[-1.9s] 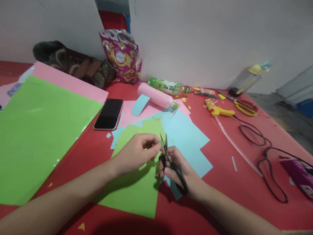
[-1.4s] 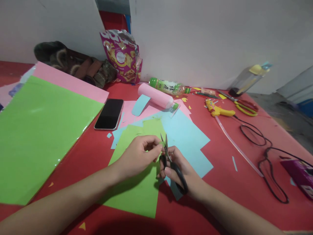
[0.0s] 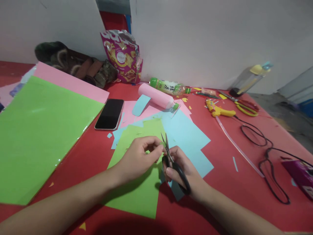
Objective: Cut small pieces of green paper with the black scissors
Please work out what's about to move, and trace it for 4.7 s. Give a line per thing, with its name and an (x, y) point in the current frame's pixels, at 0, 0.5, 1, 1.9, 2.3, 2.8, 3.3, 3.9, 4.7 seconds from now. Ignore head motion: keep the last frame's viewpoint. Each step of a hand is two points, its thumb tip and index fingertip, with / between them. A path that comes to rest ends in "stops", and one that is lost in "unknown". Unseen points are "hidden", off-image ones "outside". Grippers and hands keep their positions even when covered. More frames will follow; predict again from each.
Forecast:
black-handled scissors: (170, 161) (171, 161) (170, 162) (167, 165) (170, 157) (178, 160) (173, 163) (181, 151) (179, 154)
small green paper piece: (164, 146) (164, 145) (162, 146) (157, 149) (157, 155) (161, 165) (160, 173) (168, 155) (166, 148)
left hand: (162, 147)/(160, 156) (162, 146)/(159, 155) (160, 146)/(156, 155) (156, 149)/(148, 156) (155, 151)/(149, 158) (155, 165)/(150, 171) (155, 172)/(150, 177) (161, 160)/(163, 164) (163, 148)/(160, 155)
right hand: (167, 168)/(168, 160) (167, 169)/(169, 162) (165, 170)/(169, 162) (159, 175)/(166, 163) (161, 165)/(164, 154) (162, 171)/(171, 154) (160, 174)/(166, 160) (169, 156)/(177, 146) (167, 156)/(168, 145)

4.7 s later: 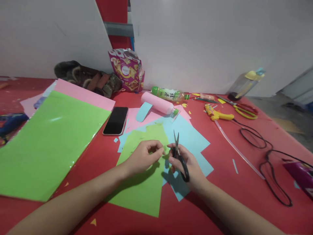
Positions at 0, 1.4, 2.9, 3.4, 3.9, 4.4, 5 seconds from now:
small green paper piece: (166, 150) (164, 132) (166, 140) stops
left hand: (164, 150)/(161, 157) (163, 132)/(162, 139) (163, 142)/(161, 149) stops
right hand: (167, 157)/(168, 147) (172, 159)/(176, 153) (177, 164)/(171, 157) (177, 164)/(172, 158) stops

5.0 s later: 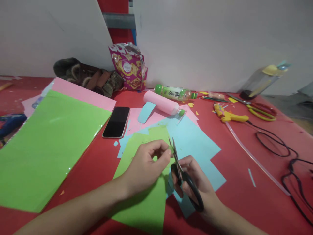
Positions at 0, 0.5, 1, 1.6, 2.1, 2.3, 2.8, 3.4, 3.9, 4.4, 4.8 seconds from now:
black-handled scissors: (179, 170) (179, 171) (177, 172) (174, 172) (183, 168) (179, 170) (191, 160) (193, 159) (180, 166) stops
small green paper piece: (172, 150) (170, 151) (168, 153) (162, 156) (170, 180) (168, 185) (176, 169) (178, 167) (170, 149) stops
left hand: (170, 151)/(166, 162) (168, 152)/(164, 161) (165, 152)/(161, 159) (160, 154)/(154, 161) (162, 179)/(159, 185) (162, 182)/(159, 188) (167, 174)/(171, 182) (174, 171)/(172, 183) (169, 151)/(167, 160) (170, 151)/(167, 163) (171, 152)/(171, 163)
right hand: (185, 182)/(179, 171) (185, 183)/(179, 173) (184, 185)/(178, 172) (170, 180)/(174, 170) (170, 181)/(183, 162) (166, 187)/(181, 164) (178, 165)/(193, 156) (179, 165)/(195, 155) (182, 177)/(180, 160) (184, 179)/(177, 168) (185, 180)/(178, 169)

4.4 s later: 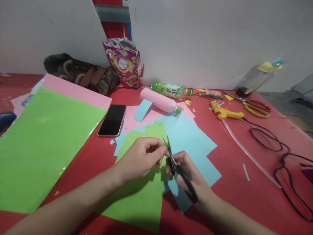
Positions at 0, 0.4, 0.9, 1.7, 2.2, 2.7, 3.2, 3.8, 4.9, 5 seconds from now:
black-handled scissors: (174, 164) (174, 163) (174, 164) (174, 164) (173, 164) (172, 167) (170, 168) (168, 170) (177, 165) (177, 165)
small green paper piece: (166, 146) (167, 146) (167, 147) (167, 147) (166, 148) (163, 149) (160, 151) (157, 152) (165, 178) (165, 178)
left hand: (166, 149)/(163, 160) (167, 149)/(167, 160) (167, 149)/(163, 163) (166, 149)/(166, 163) (165, 150)/(163, 162) (161, 152)/(160, 163) (160, 154)/(156, 166) (157, 155)/(154, 167) (155, 181)/(154, 192) (156, 181)/(155, 192)
right hand: (179, 175)/(173, 164) (180, 176)/(174, 166) (179, 174)/(174, 166) (177, 174)/(174, 167) (178, 179)/(174, 168) (176, 179)/(173, 169) (175, 183)/(171, 171) (171, 185)/(170, 171) (163, 179)/(175, 158) (164, 178)/(176, 159)

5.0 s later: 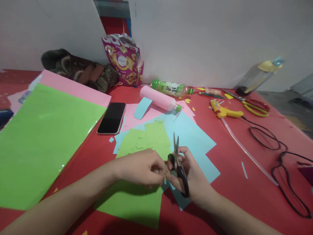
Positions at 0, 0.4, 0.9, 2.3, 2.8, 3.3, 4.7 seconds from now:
black-handled scissors: (177, 163) (189, 153) (191, 153) (174, 163) (174, 163) (174, 164) (169, 168)
small green paper piece: (165, 176) (173, 164) (175, 159) (168, 148) (168, 148) (168, 148) (160, 152)
left hand: (156, 178)/(154, 189) (165, 165)/(169, 175) (172, 160)/(170, 170) (167, 149)/(164, 160) (167, 150)/(166, 160) (167, 149)/(166, 160) (157, 154)/(150, 163)
right hand: (164, 176)/(175, 157) (173, 160)/(187, 150) (175, 159)/(189, 149) (176, 173)/(175, 164) (177, 173)/(175, 165) (176, 173)/(175, 165) (167, 180)/(171, 168)

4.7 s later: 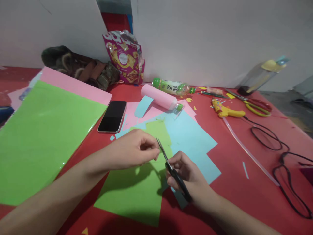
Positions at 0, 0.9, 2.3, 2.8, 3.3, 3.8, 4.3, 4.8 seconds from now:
black-handled scissors: (170, 167) (178, 162) (174, 162) (174, 163) (174, 162) (175, 163) (173, 163) (178, 160)
small green paper piece: (160, 151) (164, 176) (166, 147) (166, 146) (167, 145) (166, 146) (162, 148) (166, 172)
left hand: (157, 152)/(150, 162) (157, 174)/(153, 183) (163, 147)/(161, 156) (163, 146)/(160, 156) (163, 146)/(161, 156) (163, 147)/(160, 156) (160, 148)/(156, 156) (158, 171)/(155, 178)
right hand: (167, 178)/(171, 167) (164, 174)/(176, 156) (174, 175)/(176, 162) (174, 175)/(175, 163) (174, 173)/(175, 162) (172, 173)/(175, 164) (169, 174)/(174, 163) (169, 174)/(178, 155)

